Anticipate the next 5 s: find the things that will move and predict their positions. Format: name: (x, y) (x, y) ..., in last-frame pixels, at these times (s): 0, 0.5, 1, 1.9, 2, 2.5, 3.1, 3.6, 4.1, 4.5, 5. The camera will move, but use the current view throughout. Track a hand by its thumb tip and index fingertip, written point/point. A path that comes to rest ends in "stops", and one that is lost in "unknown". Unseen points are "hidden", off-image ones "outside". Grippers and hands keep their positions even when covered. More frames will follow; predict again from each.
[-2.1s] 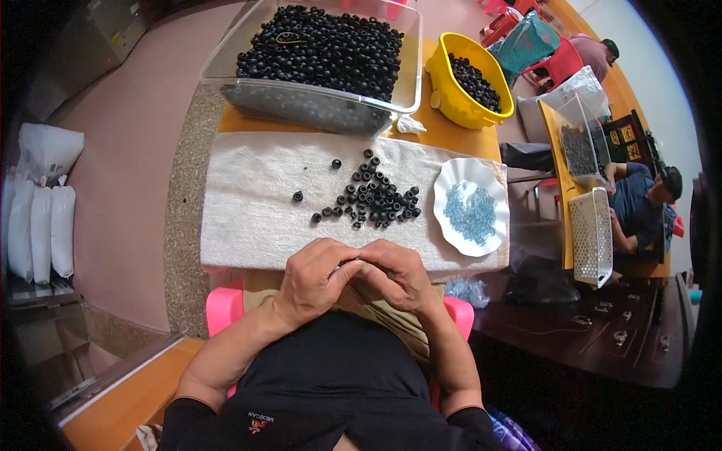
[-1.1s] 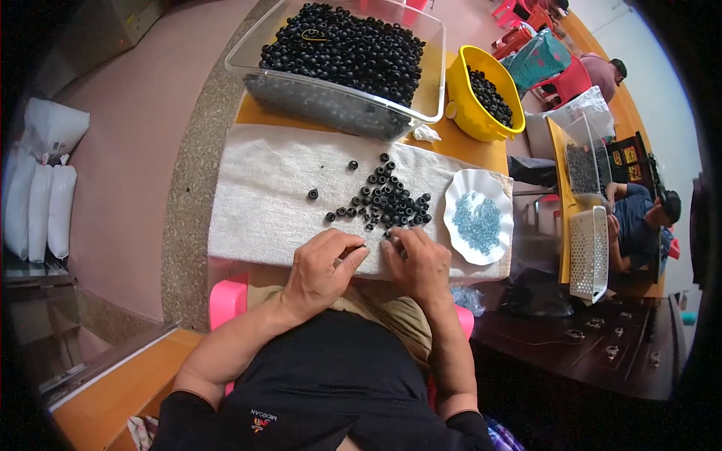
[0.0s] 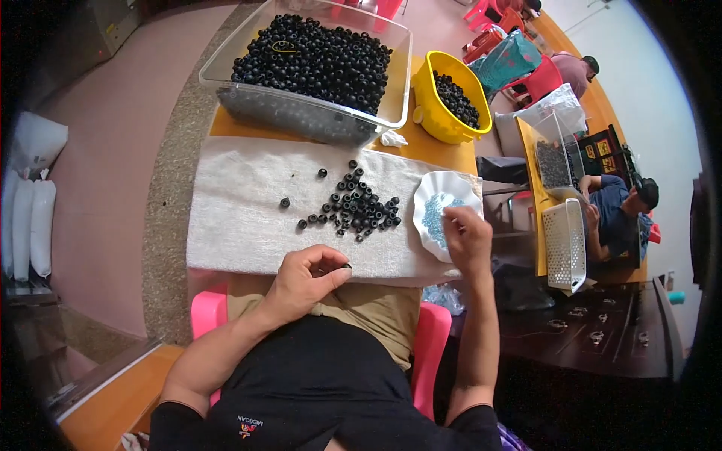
right hand: (451, 219)/(449, 212) (449, 203)/(448, 195) (463, 248)/(461, 235) (476, 238)/(485, 229) (475, 239)/(483, 231) (474, 238)/(477, 229) (475, 240)/(475, 232) (474, 240)/(476, 230) (474, 238)/(476, 228) (477, 228)/(480, 220) (463, 243)/(468, 236)

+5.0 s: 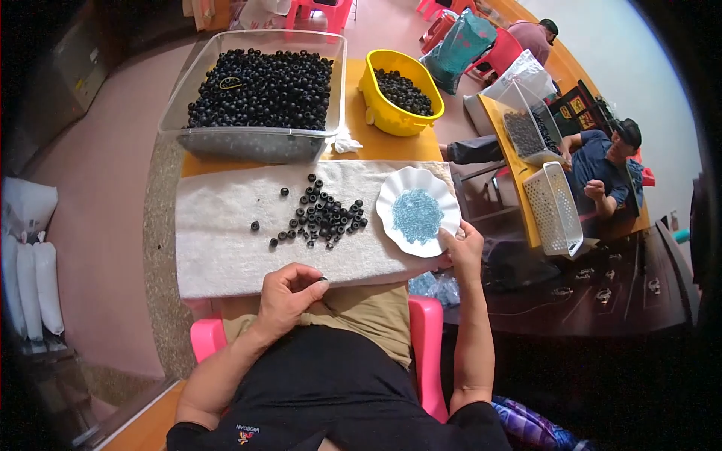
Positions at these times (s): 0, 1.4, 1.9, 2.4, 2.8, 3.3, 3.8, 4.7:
right hand: (443, 230)/(446, 222) (449, 219)/(450, 206) (453, 213)/(462, 205) (450, 217)/(446, 210) (451, 219)/(449, 212) (453, 218)/(450, 211) (456, 211)/(456, 203) (411, 237)/(410, 238)

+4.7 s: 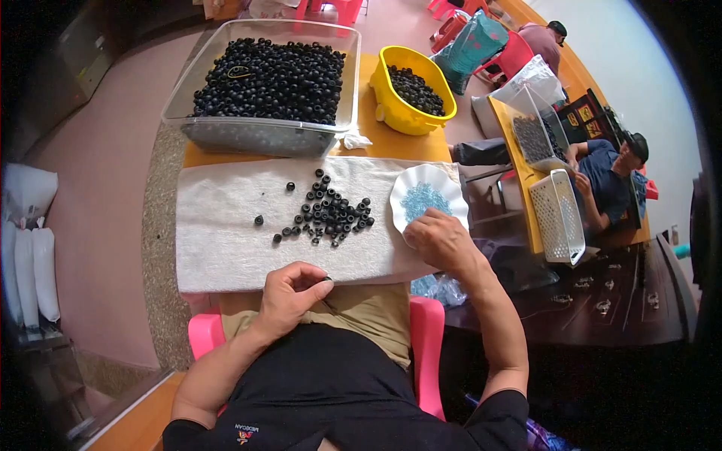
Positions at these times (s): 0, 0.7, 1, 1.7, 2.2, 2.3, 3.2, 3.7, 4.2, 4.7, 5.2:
small black plastic cap: (328, 278) (325, 270) (324, 266) (335, 259) (335, 271) (333, 271) (337, 278) (315, 260) (310, 254) stops
left hand: (327, 284)/(325, 277) (323, 277)/(322, 271) (322, 273)/(321, 266) (329, 266)/(331, 259) (331, 277)/(332, 269) (330, 279)/(331, 271) (330, 284)/(330, 281) (314, 267)/(313, 258) (308, 262)/(306, 255) stops
right hand: (418, 239)/(417, 239) (431, 221)/(433, 216) (414, 224)/(414, 222) (338, 261)/(339, 260) (337, 269)/(337, 270) (335, 272)/(335, 272) (340, 281)/(337, 282) (330, 250)/(328, 241) (328, 255)/(320, 244) (322, 258)/(317, 248) (327, 260)/(316, 249)

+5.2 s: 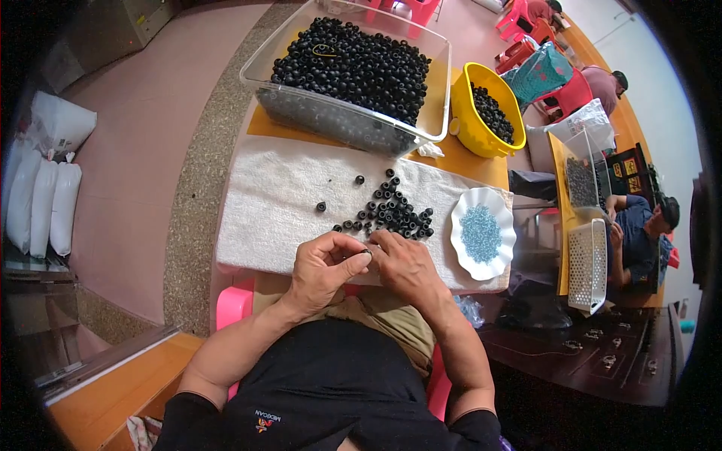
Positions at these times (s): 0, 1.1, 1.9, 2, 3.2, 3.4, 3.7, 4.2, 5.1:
small black plastic cap: (368, 251) (378, 265) (379, 262) (378, 262) (374, 261) (376, 260) (377, 259) hidden hidden
left hand: (364, 259)/(362, 250) (373, 270)/(374, 261) (373, 267)/(372, 262) (373, 266)/(372, 261) (369, 267)/(367, 265) (370, 265)/(369, 262) (369, 265)/(368, 262) (373, 271)/(372, 269) (380, 267)/(379, 261)
right hand: (378, 260)/(369, 247) (387, 269)/(383, 263) (387, 269)/(390, 260) (385, 270)/(390, 260) (371, 271)/(380, 256) (375, 269)/(384, 254) (375, 268)/(386, 249) (376, 276)/(387, 253) (466, 180)/(466, 170)

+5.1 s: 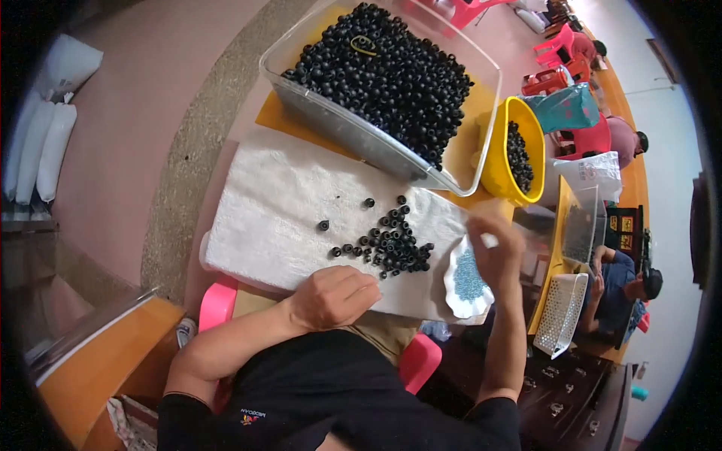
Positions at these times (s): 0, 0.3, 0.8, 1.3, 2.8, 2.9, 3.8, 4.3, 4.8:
left hand: (371, 295)/(372, 291) (368, 307)/(372, 301) (363, 312)/(369, 307) (369, 312)/(369, 307) (365, 293)/(368, 286) stops
right hand: (474, 224)/(477, 215) (420, 267)/(419, 254) (393, 283)/(392, 273) (390, 280)/(391, 270) (392, 281)/(394, 274) (393, 283)/(397, 275) (408, 275)/(412, 264) (404, 275)/(409, 267) (404, 277)/(409, 270)

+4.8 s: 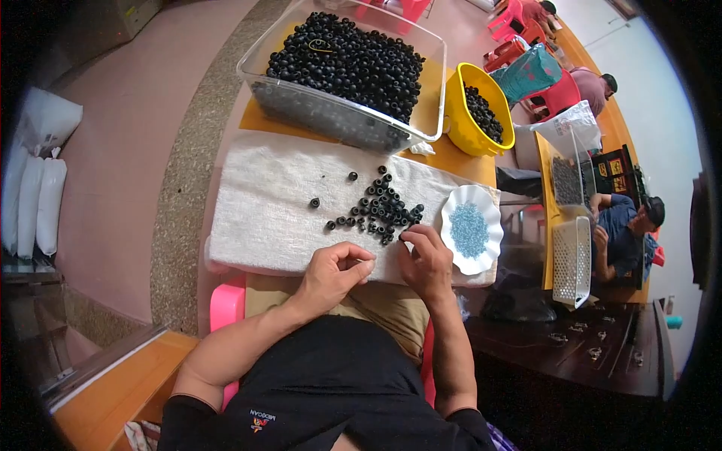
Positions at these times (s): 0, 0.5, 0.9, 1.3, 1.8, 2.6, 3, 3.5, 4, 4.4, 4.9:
small black plastic cap: (403, 241) (374, 264) (375, 261) (373, 263) (374, 267) (375, 269) (375, 268) (375, 269) (376, 267) (377, 273) hidden
left hand: (370, 265)/(372, 260) (371, 268)/(371, 259) (369, 265)/(370, 257) (366, 267)/(367, 259) (372, 272)/(370, 264) (372, 274)/(371, 267) (372, 274)/(371, 266) (371, 274)/(371, 267) (372, 273)/(371, 265) (372, 275)/(377, 269) (389, 285)/(392, 285)
right hand: (403, 245)/(405, 235) (376, 275)/(382, 260) (376, 273)/(383, 264) (374, 276)/(381, 270) (483, 231)/(485, 227) (480, 216)/(480, 210) (485, 224)/(486, 220) (478, 235)/(479, 228) (476, 235)/(477, 231) (462, 251)/(463, 247) (399, 286)/(402, 281)

